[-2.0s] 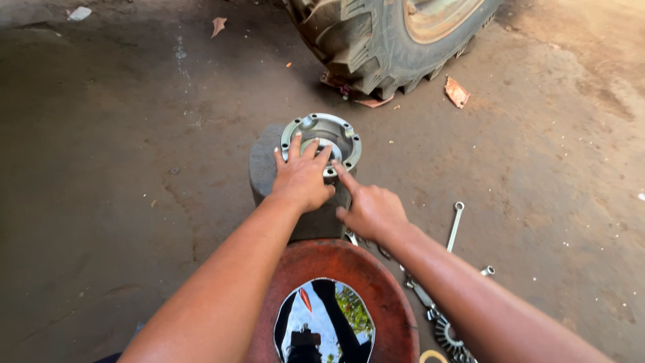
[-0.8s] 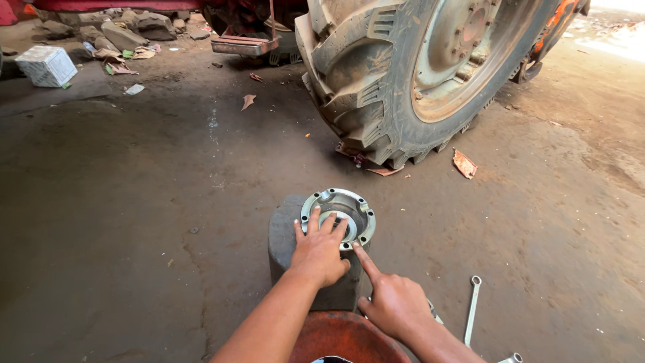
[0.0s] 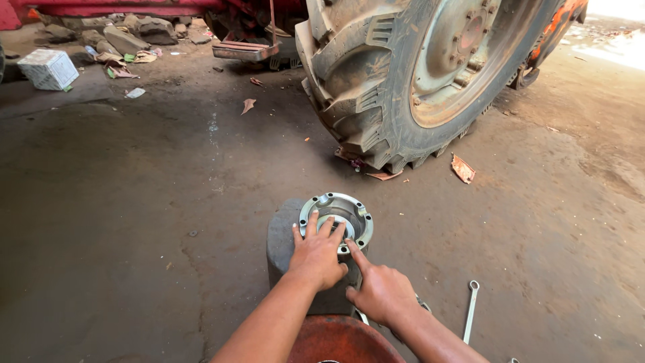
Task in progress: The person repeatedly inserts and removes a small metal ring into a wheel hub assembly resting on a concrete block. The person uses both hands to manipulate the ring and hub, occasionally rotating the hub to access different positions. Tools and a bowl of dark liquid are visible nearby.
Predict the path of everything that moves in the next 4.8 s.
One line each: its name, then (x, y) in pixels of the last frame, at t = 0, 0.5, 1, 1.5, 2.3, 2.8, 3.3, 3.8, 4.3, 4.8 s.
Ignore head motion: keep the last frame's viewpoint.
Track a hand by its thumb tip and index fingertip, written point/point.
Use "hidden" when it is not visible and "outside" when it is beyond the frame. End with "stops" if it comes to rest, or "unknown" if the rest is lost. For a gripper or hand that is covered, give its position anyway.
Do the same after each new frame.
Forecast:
small piece of grey sandpaper: (348, 240) (353, 252) (348, 239) (351, 246) (357, 250) (352, 246) (352, 241) (357, 251) (352, 241) (356, 247)

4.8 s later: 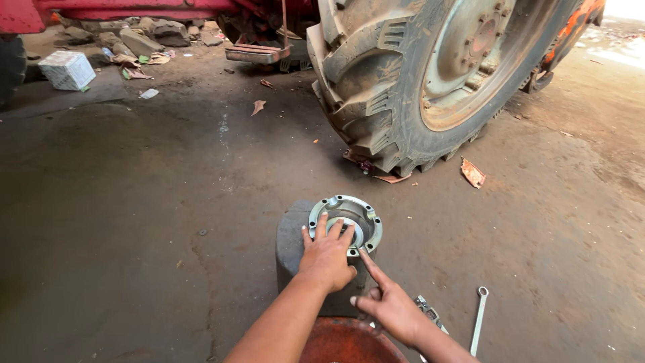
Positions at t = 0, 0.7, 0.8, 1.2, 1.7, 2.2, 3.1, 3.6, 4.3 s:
small piece of grey sandpaper: (361, 249) (356, 249) (350, 239) (349, 242) (359, 255) (356, 250) (352, 241) (357, 248) (360, 251)
right hand: (353, 296)/(362, 245) (351, 296)/(355, 244) (354, 301)/(358, 249) (353, 300)/(360, 246) (364, 314)/(362, 253) (358, 301)/(358, 243) (362, 300)/(357, 246) stops

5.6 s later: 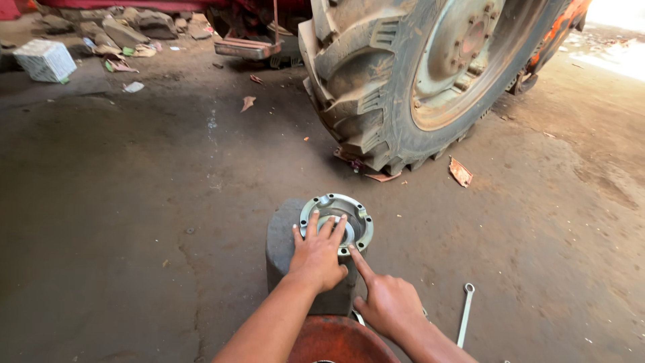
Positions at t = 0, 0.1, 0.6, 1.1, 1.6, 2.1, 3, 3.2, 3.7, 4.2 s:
small piece of grey sandpaper: (350, 247) (357, 250) (360, 258) (377, 236) (370, 237) (371, 228) (370, 225) (365, 235) (370, 229) (367, 238)
left hand: (344, 272)/(344, 215) (345, 273)/(344, 216) (345, 277)/(343, 219) (358, 240)/(342, 212) (351, 222)/(337, 197) (348, 223)/(335, 198) (361, 244)/(338, 210) (350, 276)/(338, 223) (349, 271)/(344, 226) (351, 275)/(346, 230)
right hand: (359, 304)/(355, 245) (359, 301)/(353, 243) (378, 265)/(371, 255) (384, 249)/(380, 240) (363, 276)/(374, 238) (364, 280)/(372, 228) (362, 278)/(368, 225) (356, 291)/(373, 235) (344, 280)/(376, 235) (362, 292)/(373, 234)

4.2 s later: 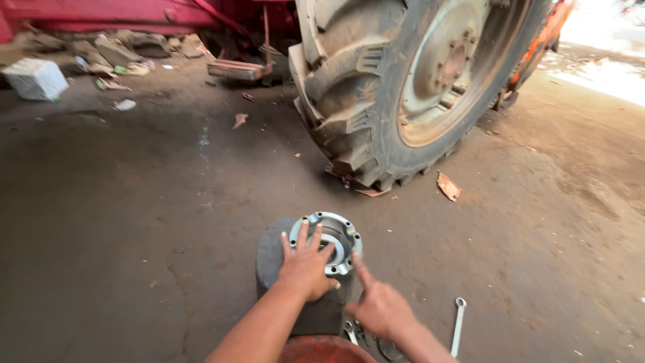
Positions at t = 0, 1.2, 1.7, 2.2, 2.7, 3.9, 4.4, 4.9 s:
small piece of grey sandpaper: (355, 254) (360, 245) (360, 233) (359, 234) (363, 247) (366, 235) stops
left hand: (339, 293)/(335, 247) (334, 293)/(332, 243) (336, 292)/(333, 242) (334, 292)/(333, 242) (336, 292)/(335, 242) (340, 280)/(337, 233) (354, 282)/(323, 225) (342, 293)/(327, 234)
right hand: (351, 309)/(360, 251) (360, 292)/(360, 235) (357, 289)/(359, 233) (354, 290)/(361, 235) (359, 297)/(363, 238) (358, 290)/(367, 233) stops

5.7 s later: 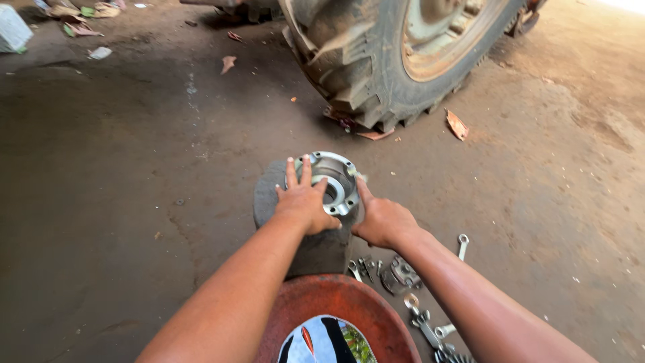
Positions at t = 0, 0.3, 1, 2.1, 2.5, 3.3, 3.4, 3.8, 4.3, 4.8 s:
small piece of grey sandpaper: (361, 178) (362, 181) (359, 192) (355, 200) (357, 189) (353, 202) (355, 204) (366, 193) (363, 199) (358, 188)
right hand: (357, 236)/(366, 180) (363, 238)/(364, 178) (354, 237)/(361, 178) (349, 253)/(360, 194) (347, 245)/(364, 187) (354, 206)/(363, 201) (356, 207)/(365, 199) (371, 196)/(375, 183) (363, 196)/(365, 190) (360, 192)/(365, 184)

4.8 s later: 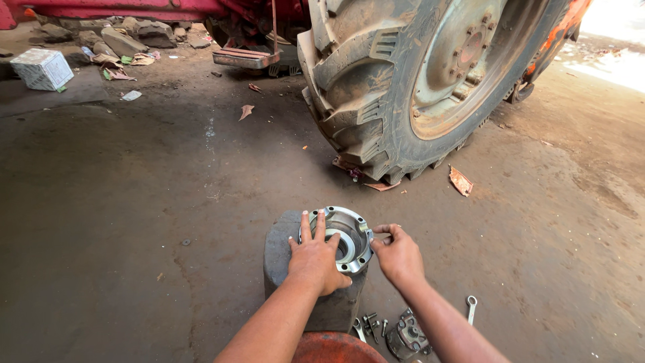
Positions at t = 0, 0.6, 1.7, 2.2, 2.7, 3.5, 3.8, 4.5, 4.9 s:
small piece of grey sandpaper: (371, 238) (371, 244) (370, 238) (375, 235) (371, 231) (372, 233) (370, 229) (376, 227) (375, 222)
right hand: (373, 242)/(378, 233) (375, 249)/(370, 240) (376, 242)/(377, 236) (349, 263)/(375, 237) (350, 267)/(373, 232) (353, 272)/(376, 227) (350, 269)/(376, 224) (379, 236)/(380, 232) (378, 226)/(382, 224)

